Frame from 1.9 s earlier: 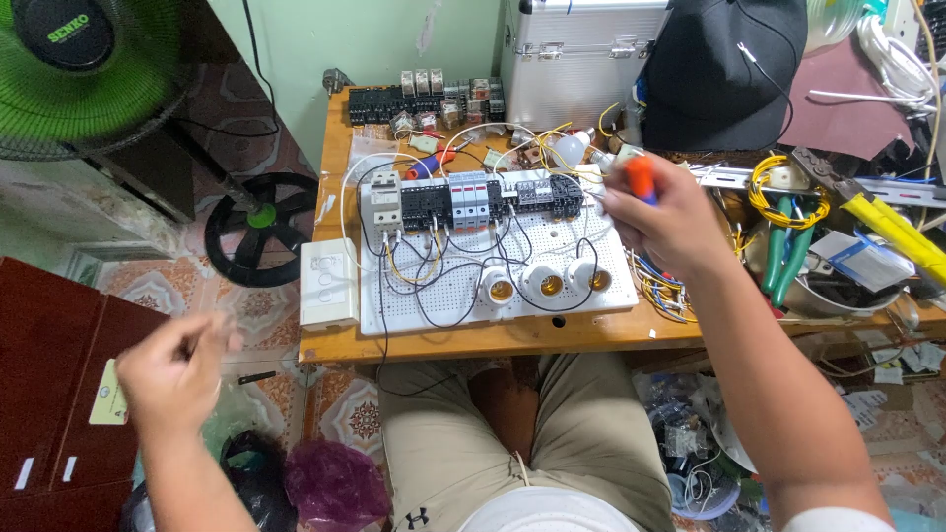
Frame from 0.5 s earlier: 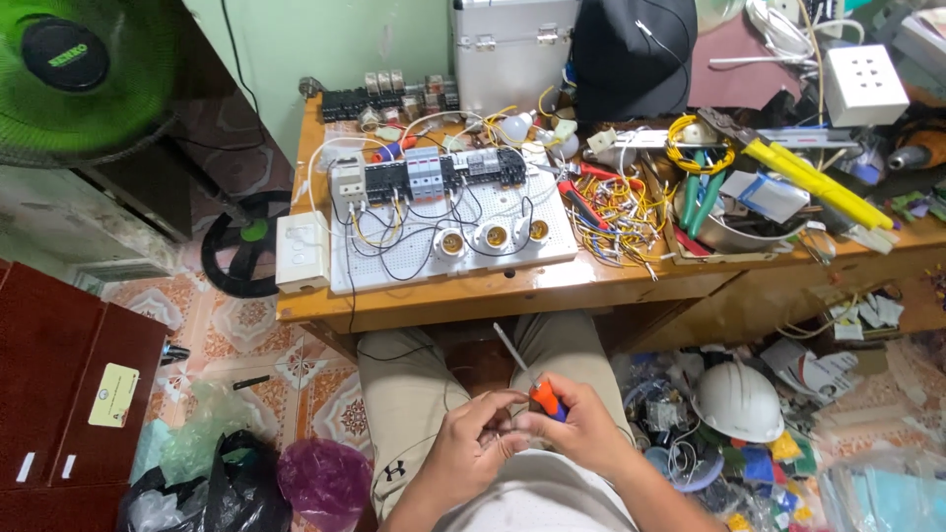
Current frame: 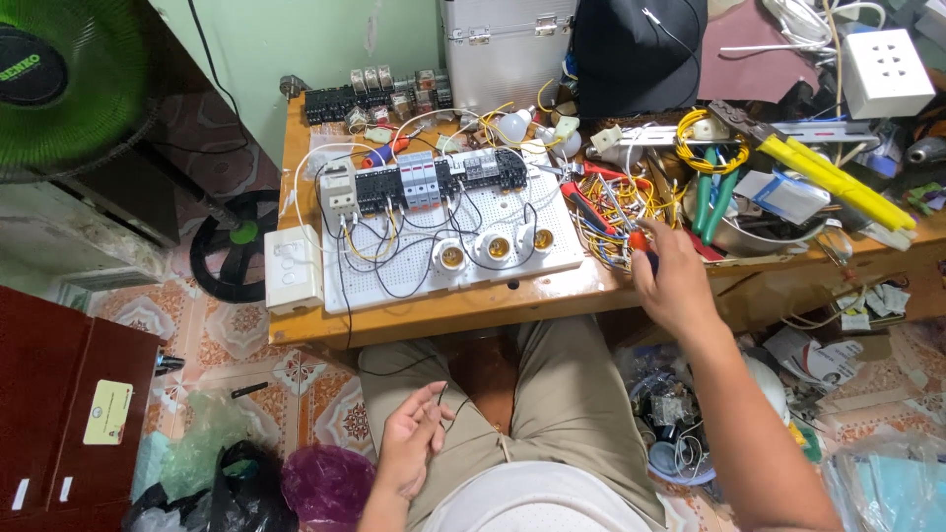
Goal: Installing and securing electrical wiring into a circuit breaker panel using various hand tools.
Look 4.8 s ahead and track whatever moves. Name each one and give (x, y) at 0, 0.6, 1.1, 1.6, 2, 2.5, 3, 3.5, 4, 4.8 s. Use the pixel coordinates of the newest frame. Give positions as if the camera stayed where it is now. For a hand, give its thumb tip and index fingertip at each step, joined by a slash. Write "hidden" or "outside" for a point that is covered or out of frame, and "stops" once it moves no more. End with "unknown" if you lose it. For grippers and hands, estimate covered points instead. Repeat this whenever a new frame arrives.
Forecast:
orange and blue screwdriver: (639, 241) (614, 216) stops
thin black wire: (399, 369) (346, 343) (405, 297) (439, 281) (432, 288) (421, 296) stops
thin white sleeve tube: hidden hidden hidden (630, 158) (625, 152) (519, 151) (465, 103) (464, 161) (460, 181) (460, 182)
left hand: (440, 406)/(443, 385) (418, 365)/(425, 359) (387, 143)/(394, 144) (422, 169)/(427, 166) (425, 176)/(432, 170) (421, 175)/(428, 171) (425, 176)/(431, 174) (428, 177)/(434, 175) (443, 183)/(448, 177) (444, 180)/(449, 175)
right hand: (639, 253)/(643, 221) (602, 221)/(617, 197) (598, 218)/(609, 191) (649, 180)/(644, 165) (633, 170)/(613, 167) (522, 100)/(502, 96) (472, 143)/(469, 135) (460, 154)/(460, 150) (463, 170)/(460, 163) (466, 170)/(464, 168)

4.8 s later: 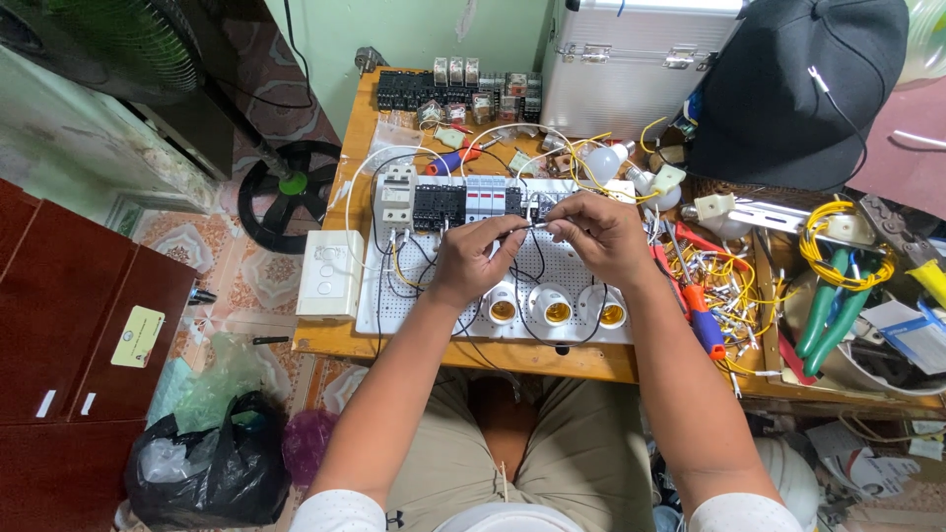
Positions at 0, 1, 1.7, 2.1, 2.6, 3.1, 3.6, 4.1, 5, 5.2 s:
thin white sleeve tube: (538, 225) (531, 218) (531, 217) (531, 219) (544, 211) (717, 235) (698, 239) (698, 239) hidden hidden
red-handled cutting pliers: (674, 245) (674, 245) (674, 245) (674, 245) (674, 245) (674, 245) (674, 245) (674, 245) (707, 228) (714, 229)
left hand: (523, 229)/(530, 223) (534, 234)/(528, 232) (540, 235)/(533, 239) (532, 238)/(525, 242) (526, 237)/(520, 240) (527, 242)/(529, 241) (519, 232)/(525, 236) stops
right hand: (550, 221)/(549, 217) (546, 229)/(539, 220) (541, 228)/(543, 229) (542, 230)/(545, 226) (583, 199)/(579, 199) (747, 278)/(752, 262) (696, 318)/(702, 290) (741, 267)/(744, 257) (725, 237)/(740, 223) (723, 220)/(746, 210)

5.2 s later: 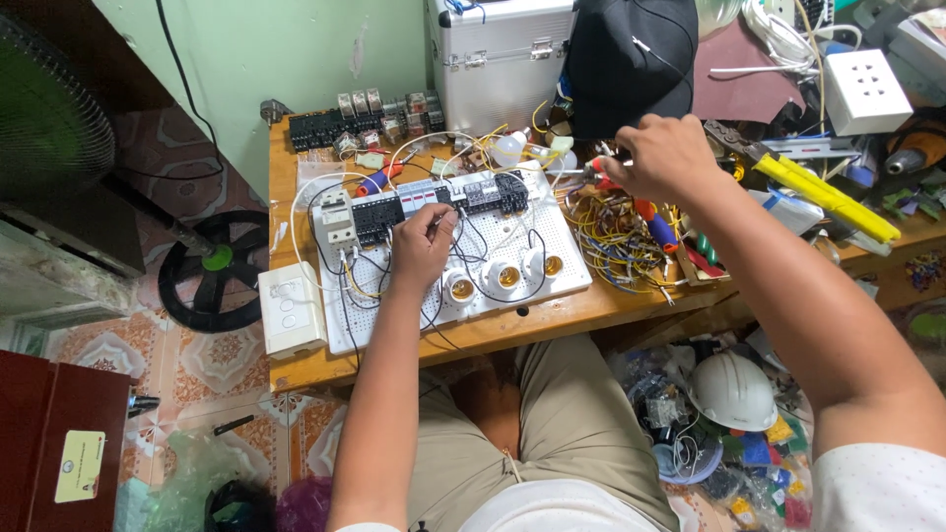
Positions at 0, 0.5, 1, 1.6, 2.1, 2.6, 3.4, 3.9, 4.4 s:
thin black wire: (440, 338) (441, 337) (440, 335) (439, 332) (440, 336) (437, 339) (396, 429) (408, 438) (413, 439)
red-handled cutting pliers: (603, 170) (585, 163) (591, 187) (642, 154) (679, 83) (695, 216) (581, 311) (577, 348) (587, 355)
left hand: (451, 213)/(455, 216) (453, 216)/(454, 214) (454, 216)/(455, 214) (452, 215)/(454, 214) (449, 210)/(453, 210) (443, 201)/(450, 203) (505, 303)/(514, 286) (535, 331)/(536, 325) (552, 346)/(552, 354)
right hand: (607, 161)/(622, 151) (581, 127)/(622, 150) (573, 146)/(624, 169) (630, 120)/(690, 129) (705, 95)/(705, 131) (672, 245)/(642, 215) (578, 348)/(563, 264) (559, 370)/(549, 312) (567, 375)/(559, 325)

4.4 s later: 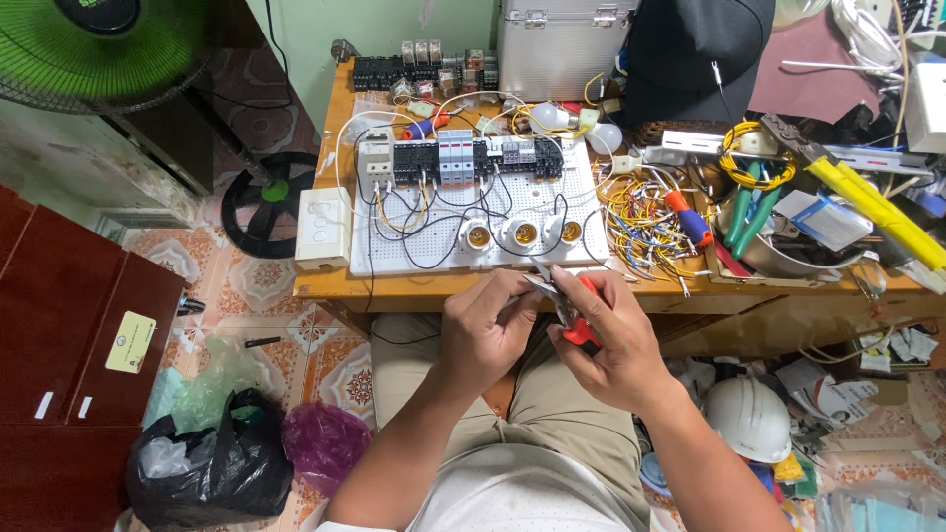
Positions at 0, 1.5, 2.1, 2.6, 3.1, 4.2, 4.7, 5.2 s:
thin black wire: (396, 341) (381, 343) (425, 284) (438, 307) (365, 280) (351, 266) (353, 272) (349, 278)
red-handled cutting pliers: (575, 309) (621, 266) (650, 197) (622, 207) (638, 216) stops
left hand: (540, 288)/(539, 295) (504, 269)/(523, 265) (422, 187)/(435, 178) (436, 195)/(448, 187) (436, 203)/(451, 193) (427, 195)/(443, 189) stops
right hand: (555, 329)/(553, 274) (615, 267)/(614, 210) (627, 217)/(643, 165) (604, 209)/(627, 172) (442, 105)/(429, 83) (377, 143)/(382, 138) (380, 140)/(383, 139) (379, 136)/(382, 136)

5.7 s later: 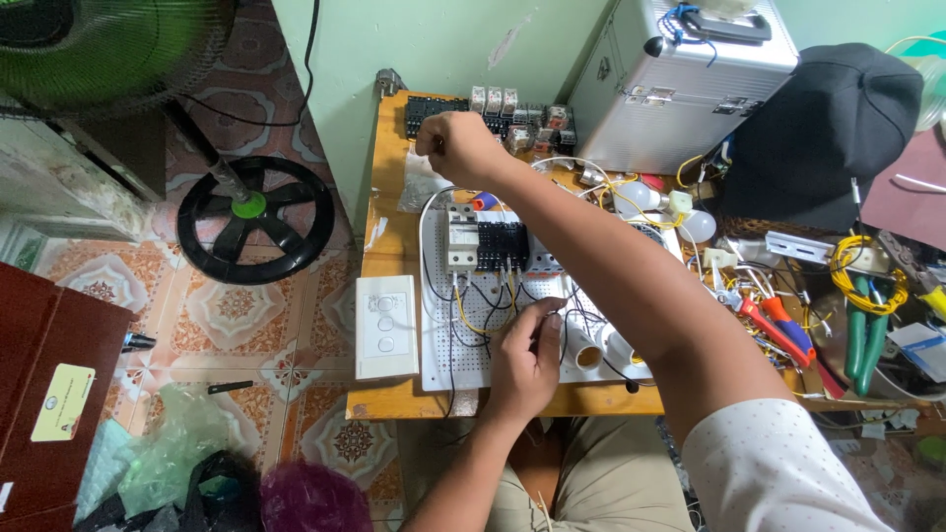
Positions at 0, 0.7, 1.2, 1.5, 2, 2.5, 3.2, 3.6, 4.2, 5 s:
thin black wire: (446, 415) (456, 434) outside outside outside outside outside outside outside outside
small metal crimp terminal: hidden hidden (818, 476) (830, 513) outside outside outside outside outside (776, 513)
left hand: (549, 312)/(564, 298) (557, 324)/(569, 307) (666, 414)/(677, 385) outside/(834, 531) outside outside outside outside outside (769, 524)/(768, 515)
right hand: (432, 156)/(424, 153) (725, 347)/(732, 311) (833, 482)/(843, 467) (850, 519)/(863, 504) (832, 529)/(844, 508) outside/(842, 512) outside/(840, 512) (822, 527)/(832, 507) outside (779, 521)/(795, 503)

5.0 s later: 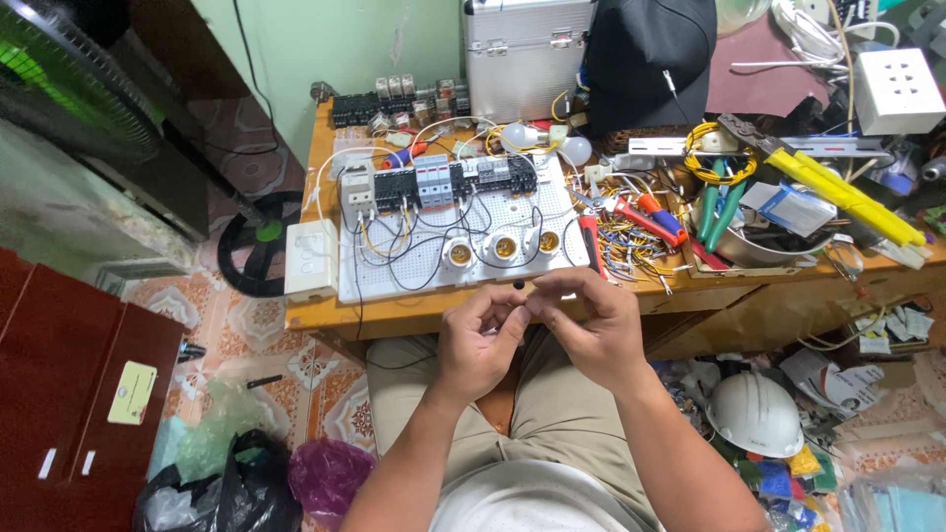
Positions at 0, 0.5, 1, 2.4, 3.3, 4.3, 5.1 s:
thin black wire: (393, 366) (398, 343) (370, 335) (356, 339) (339, 337) (348, 347) (368, 348)
yellow-handled crimping tool: (811, 177) (811, 177) (811, 177) (915, 164) (628, 299) (573, 304) (577, 315)
small metal crimp terminal: (528, 297) (521, 292) hidden (448, 277) (424, 279) hidden hidden
left hand: (524, 306)/(527, 302) (516, 300)/(524, 270) (480, 291)/(490, 276) (443, 286)/(452, 264) (424, 292)/(431, 271) (461, 307)/(465, 287) (470, 337)/(492, 311)
right hand: (530, 303)/(534, 283) (520, 296)/(527, 264) (787, 208)/(804, 196) (924, 255)/(904, 246) (616, 333)/(594, 324) (598, 344)/(572, 280) (633, 350)/(577, 287)

